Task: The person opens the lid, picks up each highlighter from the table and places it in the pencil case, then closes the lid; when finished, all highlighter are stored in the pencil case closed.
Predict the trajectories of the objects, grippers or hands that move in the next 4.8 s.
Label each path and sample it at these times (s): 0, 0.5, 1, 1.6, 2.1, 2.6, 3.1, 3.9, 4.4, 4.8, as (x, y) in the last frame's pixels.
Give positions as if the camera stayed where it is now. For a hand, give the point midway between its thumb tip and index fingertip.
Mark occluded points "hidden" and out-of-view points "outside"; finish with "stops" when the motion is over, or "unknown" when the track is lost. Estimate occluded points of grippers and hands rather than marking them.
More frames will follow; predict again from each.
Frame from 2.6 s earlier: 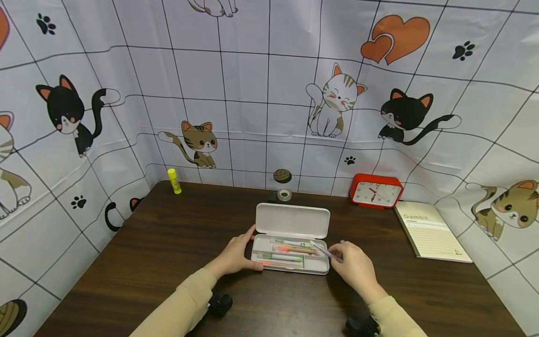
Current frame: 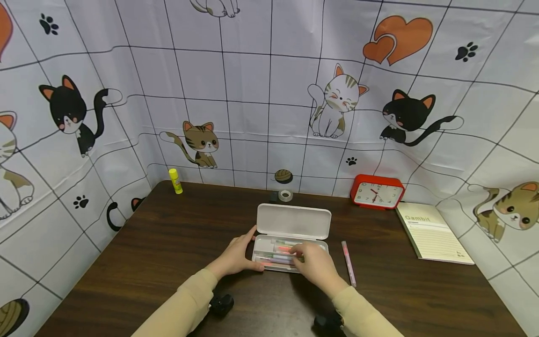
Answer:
pink highlighter: (349, 263) hidden hidden (355, 264) (356, 263) (356, 262) (356, 259) (338, 254) (315, 254) (297, 255)
right hand: (289, 255) (310, 253) (333, 254) (349, 257) (352, 260) (355, 262) (354, 260) (337, 256) (316, 257) (303, 259)

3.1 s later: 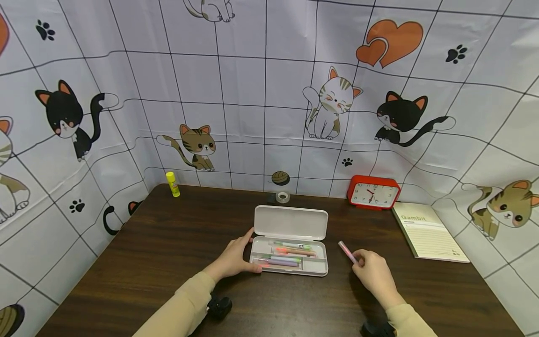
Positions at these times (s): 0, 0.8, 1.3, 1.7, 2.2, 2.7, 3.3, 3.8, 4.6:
pink highlighter: (353, 259) (335, 254) (312, 255) (294, 256) (285, 262) (278, 265) stops
right hand: (351, 260) (334, 256) (313, 258) (300, 260) (287, 262) (277, 264) (277, 262) (289, 255) (316, 248)

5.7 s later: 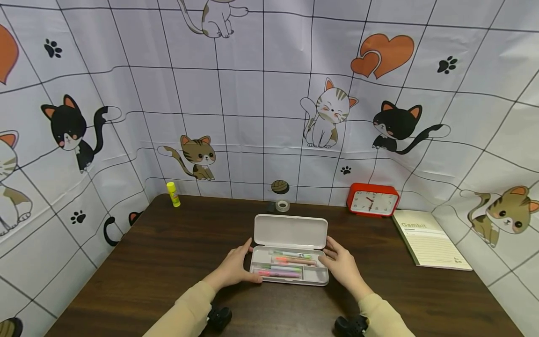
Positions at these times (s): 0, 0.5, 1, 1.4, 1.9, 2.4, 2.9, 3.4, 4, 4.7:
white pencil case: (290, 254) (290, 254) (291, 256) (291, 258) (291, 261) stops
right hand: (320, 245) (320, 243) (325, 238) (328, 237) (325, 242) (323, 248) (320, 256) (319, 260) stops

